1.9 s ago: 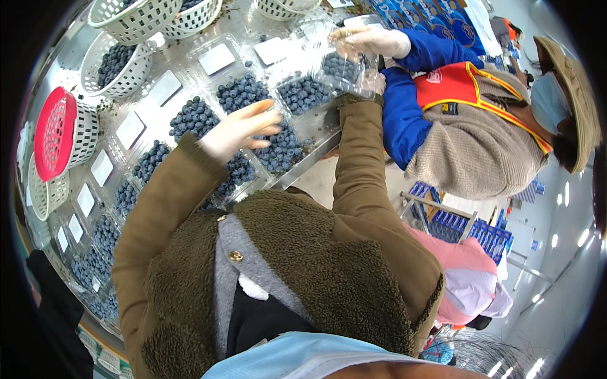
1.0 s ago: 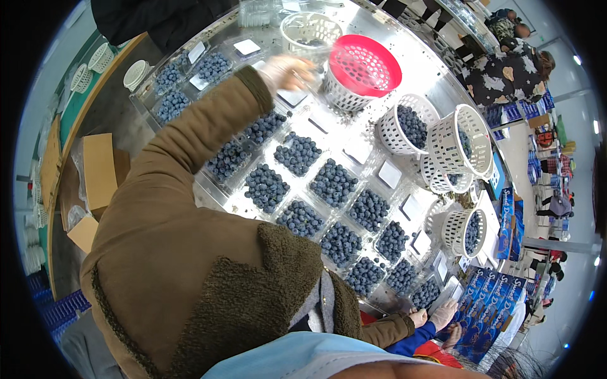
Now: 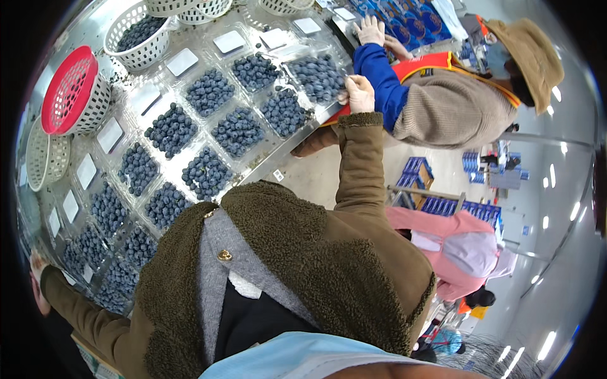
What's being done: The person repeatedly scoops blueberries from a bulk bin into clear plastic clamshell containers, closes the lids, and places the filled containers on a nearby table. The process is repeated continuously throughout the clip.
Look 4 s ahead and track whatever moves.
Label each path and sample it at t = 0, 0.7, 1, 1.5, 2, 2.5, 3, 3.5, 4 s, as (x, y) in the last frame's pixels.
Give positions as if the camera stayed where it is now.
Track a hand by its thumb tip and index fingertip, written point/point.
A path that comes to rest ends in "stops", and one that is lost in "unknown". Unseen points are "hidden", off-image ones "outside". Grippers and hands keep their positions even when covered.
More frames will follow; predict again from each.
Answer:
clear clamshell of blueberries: (317, 78) (216, 115) (190, 142) (196, 144) (198, 140) (201, 145) (197, 132) (186, 132) (174, 133)
right hand: (346, 78)/(346, 79) (253, 96)/(255, 94) (230, 113)/(225, 102) (204, 135)/(198, 122) (211, 140)/(206, 129) (201, 140)/(188, 139) (229, 86)/(218, 64) outside (179, 7)/outside

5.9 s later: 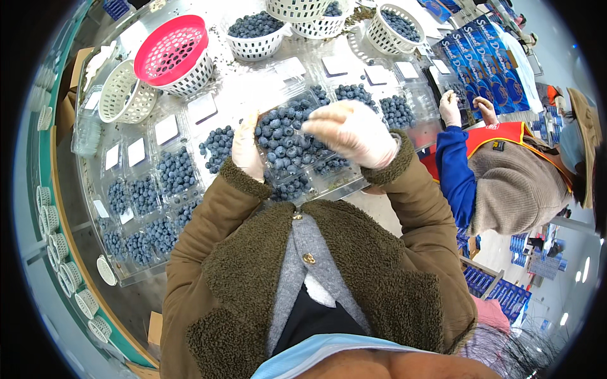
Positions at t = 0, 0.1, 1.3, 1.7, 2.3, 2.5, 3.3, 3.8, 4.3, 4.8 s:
clear clamshell of blueberries: (290, 137) (294, 138) (295, 139) (294, 127) (365, 131) (375, 143) (397, 134) (383, 117) (379, 117) (393, 111)
left hand: (256, 106)/(285, 106) (257, 105)/(286, 106) (262, 103)/(287, 106) (255, 99)/(276, 95) (342, 115)/(338, 110) (359, 132)/(350, 123) (386, 121)/(378, 116) (358, 104)/(356, 98) (356, 103)/(353, 98) (369, 97)/(367, 92)
right hand: (320, 133)/(307, 125) (321, 121)/(312, 110) (309, 136)/(304, 123) (340, 124)/(333, 101) (386, 134)/(381, 121) (393, 144)/(388, 132) (414, 138)/(411, 130) (427, 115)/(431, 120) (441, 113)/(431, 104) (404, 149)/(412, 139)

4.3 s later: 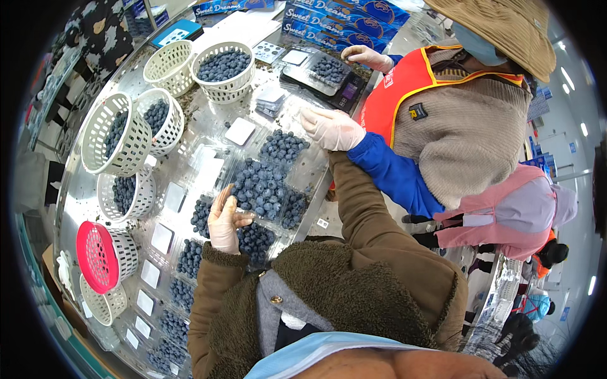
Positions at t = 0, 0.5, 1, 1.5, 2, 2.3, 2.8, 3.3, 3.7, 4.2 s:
clear clamshell of blueberries: (259, 189) (266, 169) (275, 167) (278, 164) (289, 170) (292, 173) (293, 156) (307, 102) (312, 103) (305, 108)
left hand: (231, 196)/(230, 185) (238, 177)/(237, 168) (246, 175)/(245, 166) (252, 172)/(249, 164) (268, 176)/(266, 167) (271, 179)/(269, 168) (272, 168)/(267, 156) (251, 172)/(251, 161) (225, 199)/(228, 187) (205, 254)/(206, 240)
right hand: (324, 108)/(308, 109) (318, 170)/(319, 152) (325, 202)/(319, 187) (323, 204)/(315, 188) (321, 177)/(322, 162) (317, 176)/(321, 158) (319, 152)/(322, 133) (326, 102)/(330, 90) (331, 99)/(334, 90) (308, 92)/(316, 69)

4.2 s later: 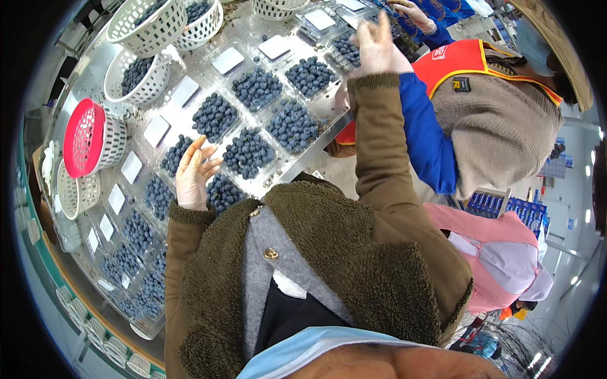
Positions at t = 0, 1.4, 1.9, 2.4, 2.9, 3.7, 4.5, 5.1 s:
clear clamshell of blueberries: (256, 88) (256, 88) (256, 88) (256, 88) (256, 88) (256, 88) (257, 84) (201, 152)
left hand: (197, 150)/(202, 138) (210, 166)/(214, 154) (209, 155)/(214, 145) (211, 152)/(217, 142) (222, 143)/(229, 134) (227, 146)/(236, 136) (226, 96)/(219, 92) (173, 151)/(177, 133)
right hand: (361, 28)/(376, 12) (271, 62)/(269, 54) (272, 65)/(260, 65) (266, 40)/(266, 35) (299, 60)/(301, 51) (282, 80)/(287, 76) (296, 84)/(288, 74) (228, 143)/(216, 134)

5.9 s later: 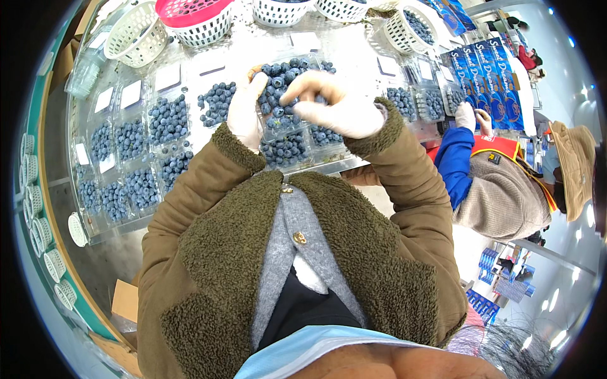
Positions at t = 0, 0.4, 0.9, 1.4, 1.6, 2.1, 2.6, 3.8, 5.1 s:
clear clamshell of blueberries: (287, 90) (288, 84) (273, 81) (264, 84) (261, 83) (257, 84) (261, 82) (262, 86) (276, 92)
a few blueberries: hidden hidden (281, 62) (295, 40) (294, 31) (318, 10) hidden hidden hidden
left hand: (265, 74)/(274, 65) (260, 72)/(267, 61) (241, 65)/(253, 59) (231, 69)/(241, 64) (228, 70)/(238, 65) (222, 71)/(229, 65) (227, 68)/(237, 61) (230, 74)/(241, 64) (235, 71)/(259, 62)
right hand: (301, 112)/(288, 100) (280, 117)/(275, 114) (282, 72)/(280, 61) (295, 45)/(296, 39) (294, 35)/(295, 30) (319, 13)/(317, 10) outside (275, 106)/(247, 93) (323, 72)/(314, 56)

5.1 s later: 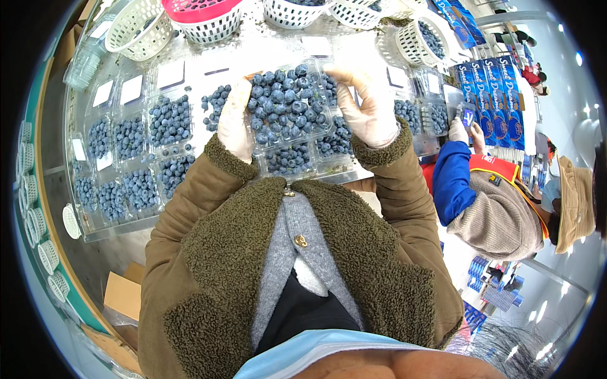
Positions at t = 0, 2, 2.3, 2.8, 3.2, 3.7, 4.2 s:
clear clamshell of blueberries: (286, 104) (291, 113) (294, 124) (286, 128) (286, 128) (294, 127) (297, 115)
left hand: (245, 80)/(270, 70) (259, 86)/(280, 83) (263, 85)/(294, 87) (267, 91)/(289, 87) (264, 90)/(288, 90) (268, 87)/(293, 87) (266, 85)/(288, 82)
right hand: (337, 88)/(330, 71) (320, 105)/(308, 97) (310, 106)/(303, 102) (305, 114)/(296, 105) (308, 114)/(305, 105) (322, 105)/(318, 96) (344, 102)/(340, 83)

